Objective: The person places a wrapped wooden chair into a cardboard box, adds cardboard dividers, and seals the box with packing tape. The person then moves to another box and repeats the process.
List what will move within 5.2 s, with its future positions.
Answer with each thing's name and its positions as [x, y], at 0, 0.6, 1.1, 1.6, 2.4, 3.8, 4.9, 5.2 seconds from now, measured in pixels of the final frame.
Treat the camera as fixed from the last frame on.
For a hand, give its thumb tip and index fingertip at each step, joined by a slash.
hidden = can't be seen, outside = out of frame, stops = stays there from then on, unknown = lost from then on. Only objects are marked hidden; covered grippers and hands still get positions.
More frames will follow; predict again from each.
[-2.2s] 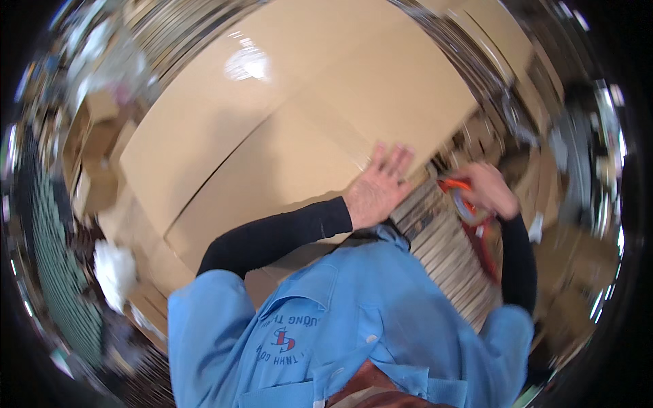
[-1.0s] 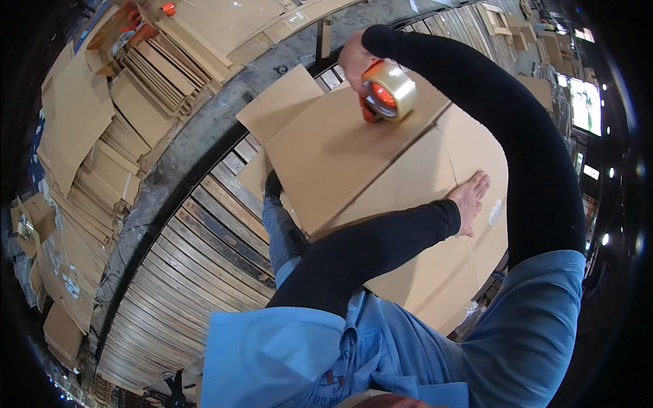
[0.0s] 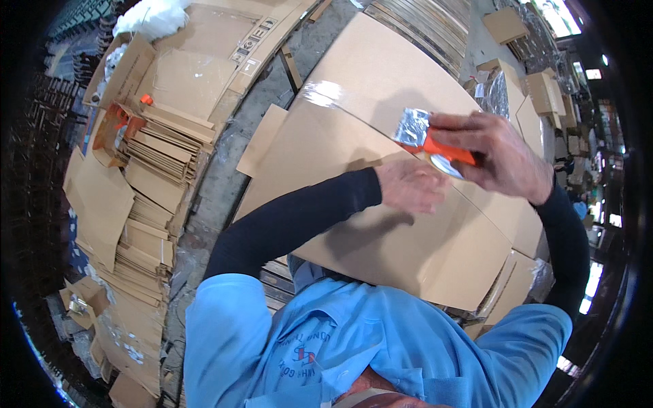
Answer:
orange packing tape dispenser: [437, 143] [513, 247] [501, 242] [491, 245] [519, 208] hidden [465, 294] [466, 295]
left hand: [430, 216]/[429, 197] [448, 236]/[444, 200] [464, 258]/[456, 230] [479, 268]/[481, 242] [484, 291]/[486, 279] [434, 235]/[438, 203] [406, 230]/[390, 218] [416, 232]/[400, 221]
right hand: [462, 161]/[437, 136] [516, 261]/[516, 251] [503, 254]/[506, 247] [493, 255]/[493, 246] [522, 211]/[524, 199] [462, 212]/[463, 206] [470, 292]/[467, 286] [472, 293]/[470, 288]

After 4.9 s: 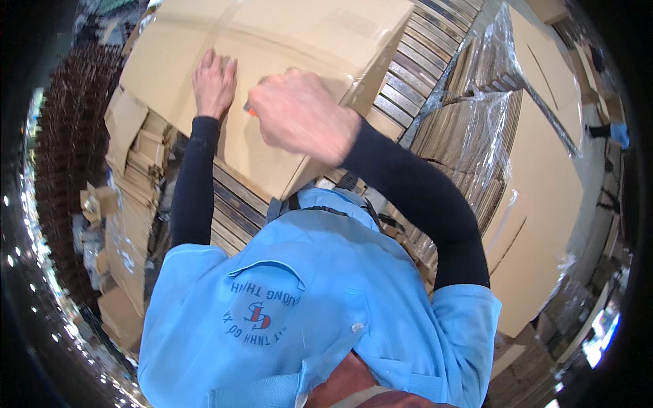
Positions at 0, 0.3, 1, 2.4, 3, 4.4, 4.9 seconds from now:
orange packing tape dispenser: [250, 109] [261, 119] [386, 170] [409, 66] [277, 232] [294, 291] [286, 303]
left hand: [232, 65]/[221, 58] [238, 64]/[227, 58] [308, 196]/[320, 166] [437, 40]/[437, 35] [439, 20]/[437, 21] [258, 224]/[273, 226] [427, 49]/[427, 41]
right hand: [278, 121]/[272, 109] [283, 124]/[284, 118] [351, 179]/[349, 174] [413, 47]/[426, 46] [271, 244]/[289, 229] [298, 294]/[312, 284] [289, 307]/[304, 301]

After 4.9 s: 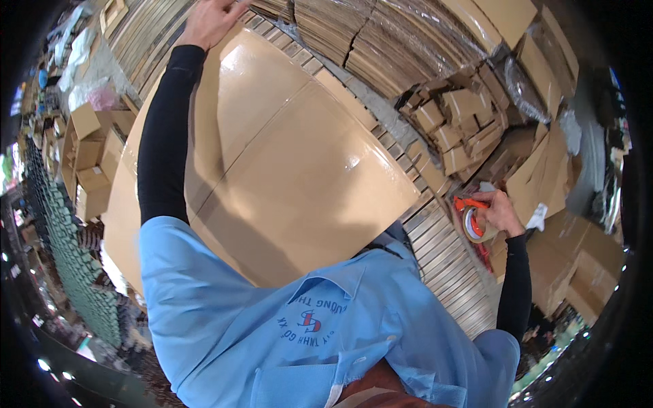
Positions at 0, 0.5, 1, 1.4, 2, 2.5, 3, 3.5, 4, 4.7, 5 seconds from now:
orange packing tape dispenser: [472, 216] [435, 240] [471, 173] [166, 310] [180, 284] [177, 332] [187, 317] [142, 301] [132, 288] [116, 288] [133, 274]
left hand: [244, 3]/[234, 5] [204, 41]/[187, 51] [198, 299]/[192, 305] [216, 286]/[199, 283] [227, 294]/[211, 285] [230, 313]/[221, 304] [213, 297]/[189, 288] [247, 307]/[225, 289] [196, 270]/[175, 254] [185, 287]/[171, 269] [171, 262]/[144, 251]
right hand: [478, 214]/[475, 197] [441, 238]/[442, 226] [478, 182]/[476, 156] [173, 324]/[140, 306] [184, 290]/[182, 280] [177, 336]/[174, 327] [185, 319]/[183, 314] [138, 306]/[135, 298] [141, 296]/[130, 283] [120, 289]/[121, 280] [132, 274]/[132, 266]

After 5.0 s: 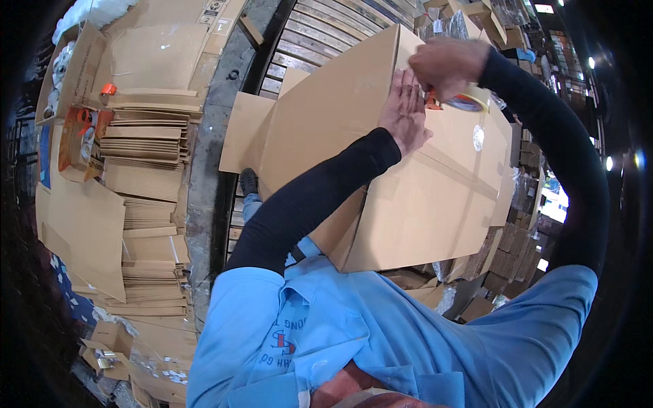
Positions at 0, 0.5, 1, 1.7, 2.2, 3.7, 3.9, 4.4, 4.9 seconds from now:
orange packing tape dispenser: [457, 99] [484, 120] [443, 238] [418, 235] [400, 152] [337, 268] [321, 308] [308, 325] [328, 322]
left hand: [430, 131]/[418, 85] [414, 144]/[416, 125] [440, 189]/[433, 191] [415, 176]/[407, 155] [386, 22]/[387, 10] [407, 41]/[399, 28] [410, 37]/[403, 27] unknown
right hand: [450, 92]/[442, 86] [492, 124]/[487, 101] [436, 258]/[449, 252] [405, 261]/[422, 247] [379, 176]/[401, 153] [315, 300]/[332, 281] [305, 336]/[322, 320] [295, 351]/[309, 338] [301, 339]/[305, 332]

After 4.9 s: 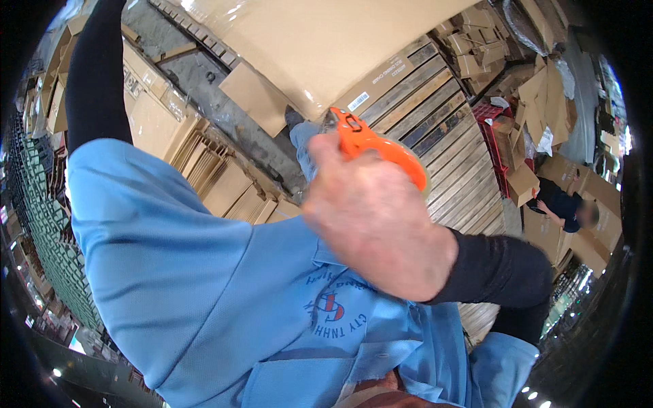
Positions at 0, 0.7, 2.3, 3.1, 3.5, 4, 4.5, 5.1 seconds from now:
orange packing tape dispenser: [375, 151] outside outside [509, 21] outside [445, 60] [431, 68] [484, 102]
large cardboard chair box: [321, 36] [321, 36] [362, 1] outside outside outside outside outside
right hand: [354, 203]/[352, 188] outside outside [515, 25]/outside outside [438, 49]/[429, 46] [429, 64]/[422, 63] [477, 73]/[469, 72]

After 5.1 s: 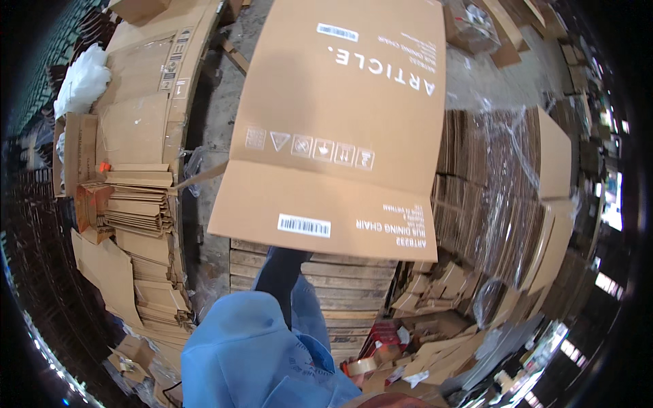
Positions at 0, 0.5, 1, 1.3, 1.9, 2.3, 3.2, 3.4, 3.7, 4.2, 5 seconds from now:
orange packing tape dispenser: [359, 367] [372, 324] [372, 286] [414, 196] [386, 198] [457, 212] [523, 188] [530, 169] [566, 114] hidden hidden
large cardboard chair box: [337, 112] [349, 61] [380, 24] outside outside outside outside outside stops
wrapped wooden chair: hidden [311, 193] [352, 45] outside outside outside outside outside stops
left hand: [287, 207]/[295, 200] [291, 167]/[306, 156] outside unknown
right hand: [367, 362]/[362, 358] [376, 307]/[370, 304] [385, 278]/[381, 271] [422, 193]/[418, 183] [405, 185]/[401, 182] [461, 198]/[459, 199] [513, 185]/[520, 187] [526, 161]/[526, 172] [533, 22]/[537, 25] unknown

